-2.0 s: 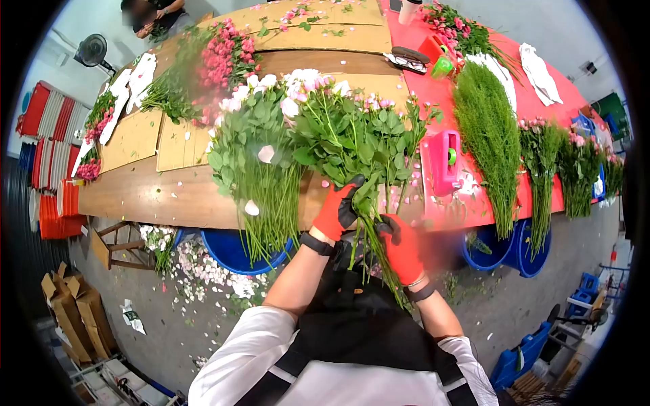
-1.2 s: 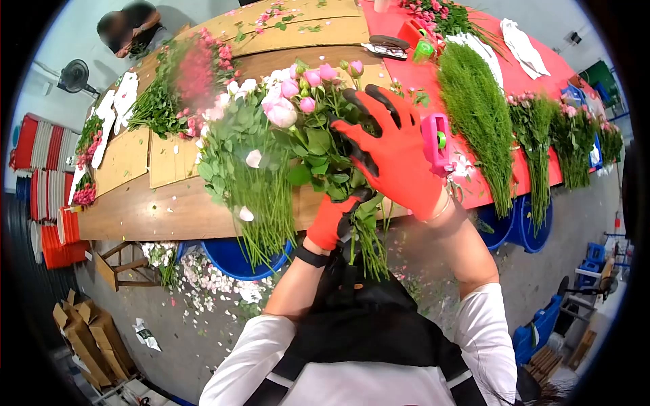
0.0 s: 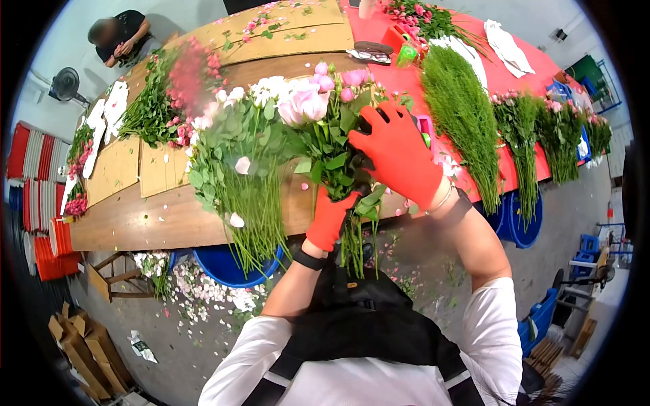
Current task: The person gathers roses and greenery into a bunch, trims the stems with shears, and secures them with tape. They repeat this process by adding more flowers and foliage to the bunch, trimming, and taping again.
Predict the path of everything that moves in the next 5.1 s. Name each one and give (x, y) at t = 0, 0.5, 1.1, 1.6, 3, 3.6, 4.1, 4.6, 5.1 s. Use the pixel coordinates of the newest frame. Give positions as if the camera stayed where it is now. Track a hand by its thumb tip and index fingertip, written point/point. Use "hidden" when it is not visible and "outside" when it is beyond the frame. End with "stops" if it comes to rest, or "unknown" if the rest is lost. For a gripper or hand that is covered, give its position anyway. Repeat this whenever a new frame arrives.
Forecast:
pink rose bouquet with greenery: (329, 144) (320, 145) (316, 150) (332, 144) (232, 175) (237, 171) (254, 149) (288, 140) (347, 147)
left hand: (356, 193)/(348, 176) (343, 189)/(336, 174) (331, 199)/(329, 186) (346, 190)/(335, 174) (254, 195)/(261, 188) (257, 189)/(264, 184) (274, 166)/(283, 161) (297, 171)/(316, 158) (361, 168)/(373, 166)
right hand: (369, 146)/(360, 138) (356, 152)/(361, 141) (367, 158)/(362, 149) (376, 151)/(380, 141) (408, 158)/(409, 153) (365, 170)/(366, 157) (375, 175)/(374, 162) (356, 221)/(355, 202) (388, 231)/(394, 215)

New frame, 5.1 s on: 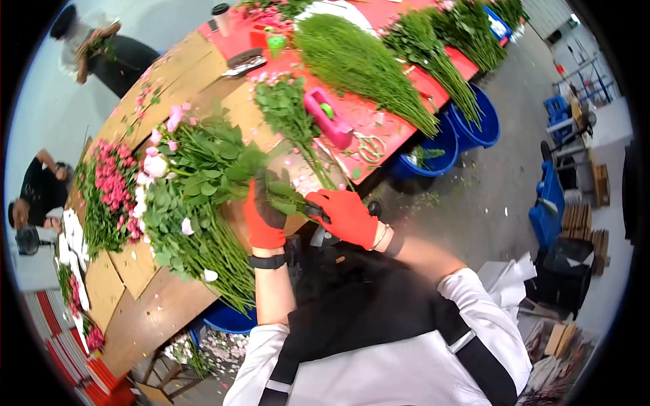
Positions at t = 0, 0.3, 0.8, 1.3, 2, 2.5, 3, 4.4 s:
pink rose bouquet with greenery: (232, 167) (276, 128) (352, 93) (358, 87) (363, 82) (366, 73) (375, 65) (355, 79)
left hand: (255, 177)/(265, 169) (295, 138)/(302, 130) (370, 104)/(373, 104) (375, 94)/(378, 93) (380, 85)/(384, 86) (383, 80)/(390, 82) (391, 69)/(393, 67) (389, 92)/(391, 85)
right hand: (315, 216)/(310, 199) (399, 179)/(391, 165) (429, 84)/(429, 74) (433, 95)/(433, 91) (452, 69)/(447, 68) (463, 59)/(456, 56) (474, 36)/(468, 33) (429, 122)/(416, 92)

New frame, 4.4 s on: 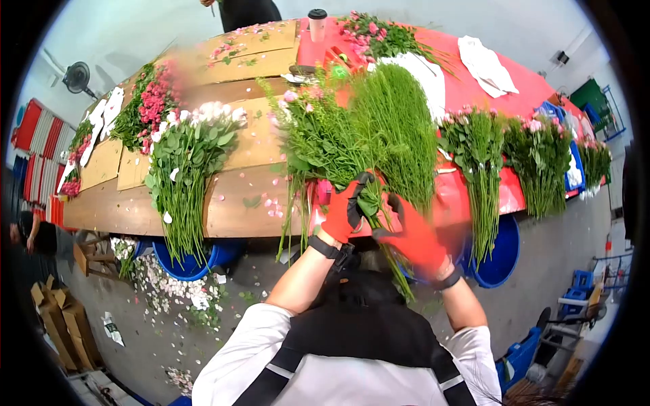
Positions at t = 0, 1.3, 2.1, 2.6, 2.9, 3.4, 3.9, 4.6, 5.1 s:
pink rose bouquet with greenery: (333, 152) (290, 168) (307, 170) (273, 165) (261, 178) (265, 213) (279, 212) (306, 220) (311, 215)
left hand: (359, 184)/(372, 177) (331, 212)/(329, 195) (331, 224)/(334, 208) (313, 200)/(320, 196) (299, 217)/(302, 204) (253, 206)/(250, 188) (243, 249)/(223, 205) (310, 224)/(311, 218) (315, 214)/(315, 210)
right hand: (379, 236)/(390, 200) (339, 206)/(342, 181) (355, 155)/(366, 135) (317, 240)/(324, 197) (321, 224)/(322, 199) (321, 223)/(317, 204) (336, 221)/(337, 208) (343, 212)/(339, 194) (327, 180)/(332, 182)

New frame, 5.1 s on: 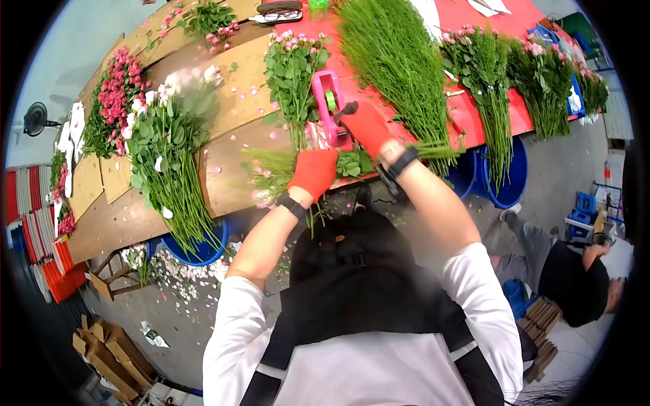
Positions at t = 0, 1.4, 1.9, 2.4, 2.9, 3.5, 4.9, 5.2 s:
pink rose bouquet with greenery: (327, 165) (318, 160) (333, 187) (355, 222) (352, 182) (455, 115) (437, 89) (437, 89)
left hand: (331, 164)/(330, 159) (336, 167)/(321, 153) (357, 188)/(348, 173) (376, 239)/(369, 215) (364, 188)/(359, 163) (468, 191)/(491, 164) (158, 219)/(152, 214) (175, 214)/(168, 208)
right hand: (339, 123)/(344, 123) (358, 192)/(351, 184) (413, 203)/(392, 210) (394, 209)/(384, 196) (390, 194)/(382, 186) (474, 194)/(487, 174) (207, 211)/(198, 199) (163, 194)/(172, 181)

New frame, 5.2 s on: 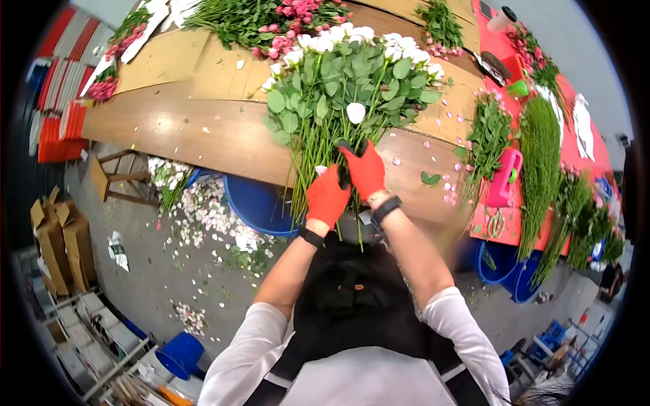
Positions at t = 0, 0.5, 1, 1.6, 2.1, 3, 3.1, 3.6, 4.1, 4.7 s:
bunch of white roses with pink buds: hidden (416, 111) (426, 120) (400, 122) (387, 139) (358, 146) (359, 144) (300, 160) (292, 170) (301, 164)
left hand: (348, 182)/(339, 169) (348, 157)/(342, 143) (351, 141)/(354, 141) (391, 174)/(392, 175) (382, 129)/(389, 128) (358, 137)/(370, 141) (358, 138)/(372, 144) (301, 160)/(311, 158) (293, 167)/(304, 168) (305, 155)/(310, 161)
right hand: (347, 150)/(361, 143) (396, 159)/(395, 157) (403, 164)/(398, 162) (401, 181)/(401, 180) (402, 223)/(409, 213) (407, 237)/(418, 225) (392, 236)/(403, 223) (370, 166)/(375, 158) (383, 137)/(394, 135) (412, 147)/(414, 138)

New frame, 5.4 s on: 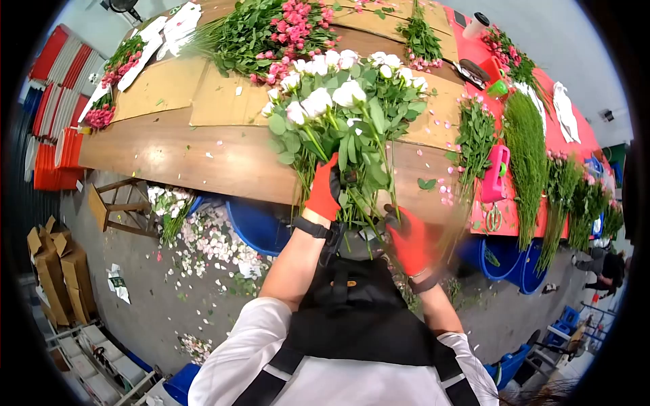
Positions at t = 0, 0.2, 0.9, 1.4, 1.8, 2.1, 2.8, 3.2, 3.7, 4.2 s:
bunch of white roses with pink buds: (340, 152) (351, 159) (398, 179) (429, 185) (471, 187) (476, 199) (458, 180) (459, 169) (459, 162) (435, 176)
left hand: (335, 156)/(348, 152) (341, 165)/(353, 160) (405, 174)/(412, 174) (438, 180)/(439, 178) (470, 177)/(478, 182) (471, 196)/(475, 194) (462, 177)/(465, 177) (463, 167)/(464, 172) (460, 170)/(462, 169) (434, 173)/(437, 170)
right hand: (385, 228)/(393, 210) (386, 230)/(393, 210) (436, 231)/(445, 216) (489, 194)/(500, 188) (492, 239)/(500, 229) (490, 260)/(497, 246) (480, 206)/(485, 196) (489, 186)/(496, 179) (467, 225)/(473, 211) (469, 185)/(477, 181)

